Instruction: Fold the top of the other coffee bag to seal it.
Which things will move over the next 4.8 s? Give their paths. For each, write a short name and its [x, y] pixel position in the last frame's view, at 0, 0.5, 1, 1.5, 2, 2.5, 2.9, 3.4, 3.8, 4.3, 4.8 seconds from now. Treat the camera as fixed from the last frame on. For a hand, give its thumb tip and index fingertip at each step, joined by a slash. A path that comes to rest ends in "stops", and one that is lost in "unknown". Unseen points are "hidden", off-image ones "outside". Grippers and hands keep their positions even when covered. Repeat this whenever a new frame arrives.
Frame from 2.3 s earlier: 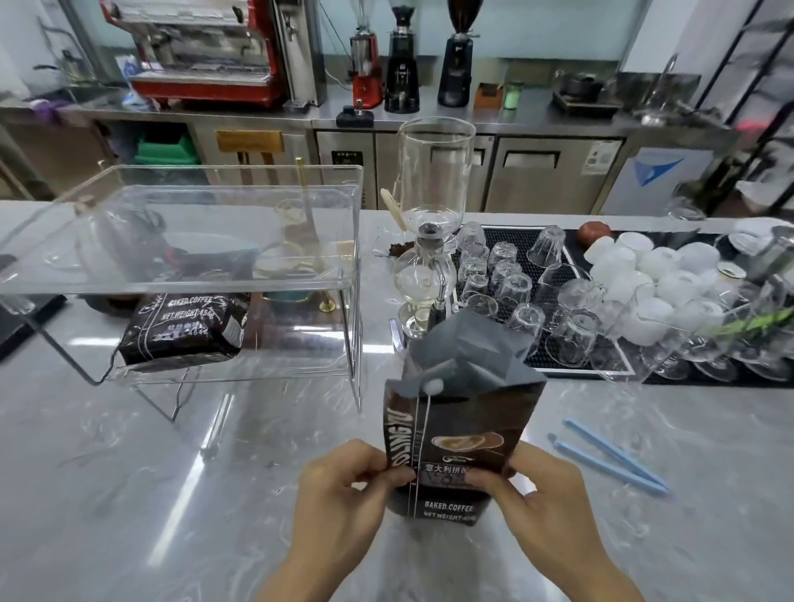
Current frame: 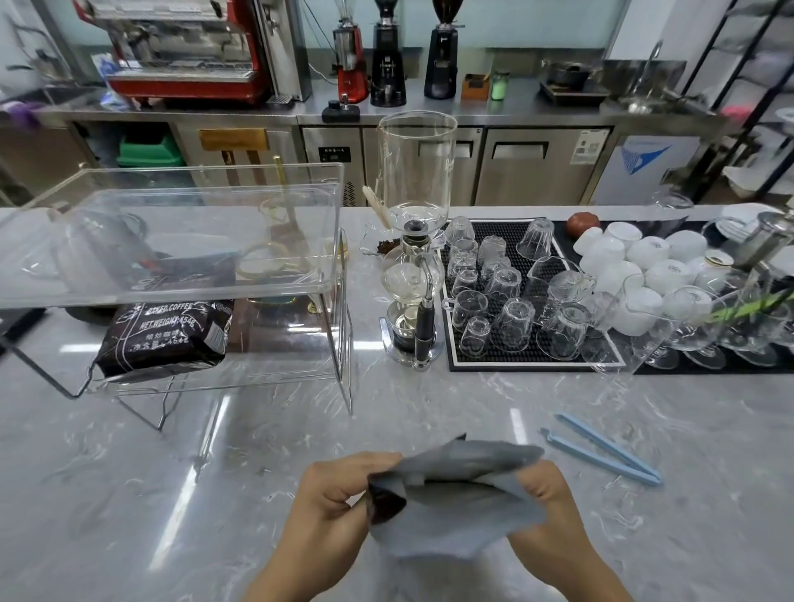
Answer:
dark brown coffee bag: hidden [435, 483] [436, 487] [434, 483] [430, 457] [428, 451] [427, 474] [426, 484] stops

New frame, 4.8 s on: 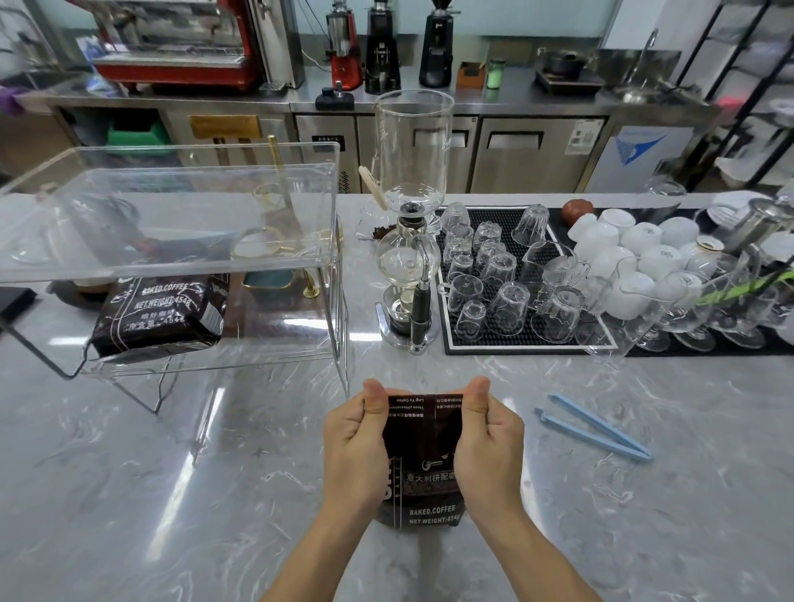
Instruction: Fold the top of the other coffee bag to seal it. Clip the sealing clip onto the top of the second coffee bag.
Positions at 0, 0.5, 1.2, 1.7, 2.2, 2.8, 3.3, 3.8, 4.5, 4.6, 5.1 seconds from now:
dark brown coffee bag: [423, 459] [428, 464] [448, 453] [448, 452] [445, 454] [445, 454] [485, 463] [483, 474] stops
light blue sealing clip: [593, 429] [593, 429] [593, 429] [592, 427] [584, 433] [548, 398] [523, 413] [495, 413] [488, 416] [487, 415] [475, 415]
left hand: [374, 374]/[423, 404] [447, 425]/[438, 425] [453, 411]/[451, 414] [451, 412]/[452, 412] [449, 412]/[446, 409] [447, 415]/[447, 415] [494, 430]/[498, 422] [503, 434]/[504, 422] [505, 438]/[505, 424] [506, 436]/[505, 421] [501, 432]/[501, 417]
right hand: [482, 375]/[450, 423] [488, 386]/[436, 408] [527, 386]/[503, 381] [612, 445]/[608, 434] [603, 454]/[601, 439] [572, 434]/[566, 423] [547, 436]/[547, 424] [513, 428]/[528, 396] [506, 427]/[533, 400] [505, 426]/[534, 402] [493, 425]/[518, 401]

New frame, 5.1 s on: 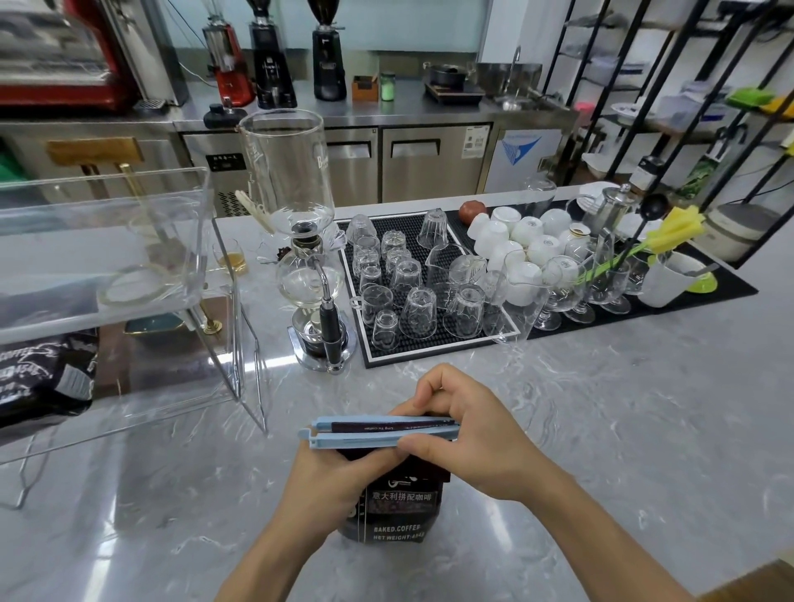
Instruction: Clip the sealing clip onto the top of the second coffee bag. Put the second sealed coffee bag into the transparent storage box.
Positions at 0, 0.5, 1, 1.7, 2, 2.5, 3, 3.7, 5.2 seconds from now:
dark brown coffee bag: [393, 489] [388, 483] [387, 486] [386, 486] [387, 478] [387, 480] [350, 465] [216, 527] [86, 452]
light blue sealing clip: [381, 432] [381, 426] [377, 429] [375, 431] [375, 423] [379, 422] [335, 376] [165, 413] [24, 350]
left hand: [410, 443]/[410, 427] [373, 438]/[358, 419] [343, 424]/[336, 423] [330, 441]/[336, 434] [340, 431]/[330, 428] [364, 544]/[346, 449] [326, 529]/[306, 444] outside/[157, 519] [87, 549]/[2, 459]
right hand: [404, 436]/[423, 407] [406, 432]/[428, 403] [405, 434]/[427, 405] [402, 435]/[423, 408] [403, 437]/[416, 398] [399, 526]/[400, 445] [368, 500]/[379, 431] [287, 597]/[284, 546] [127, 543]/[138, 436]

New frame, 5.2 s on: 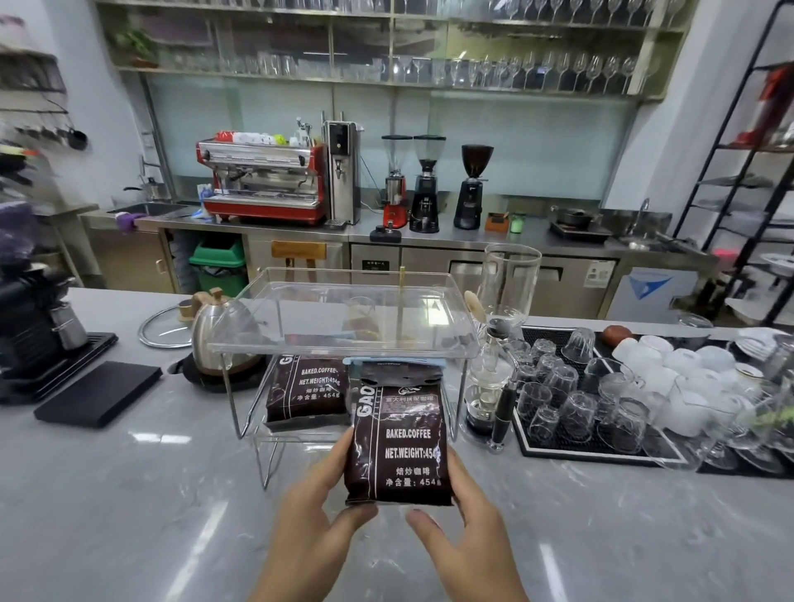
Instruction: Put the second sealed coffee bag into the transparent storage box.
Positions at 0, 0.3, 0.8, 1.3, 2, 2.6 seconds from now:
dark brown coffee bag: [397, 437] [395, 416] [399, 388] [398, 381] [398, 378] [410, 377]
light blue sealing clip: [395, 361] [394, 351] [399, 330] [396, 329] [397, 331] [409, 338]
left hand: [372, 512]/[362, 425] [368, 482]/[355, 406] [371, 440]/[366, 382] [371, 424]/[367, 376] [374, 452]/[389, 410] [406, 402]/[403, 407]
right hand: [407, 513]/[434, 434] [407, 475]/[435, 409] [404, 433]/[439, 373] [401, 414]/[434, 363] [405, 439]/[406, 390] [431, 412]/[428, 412]

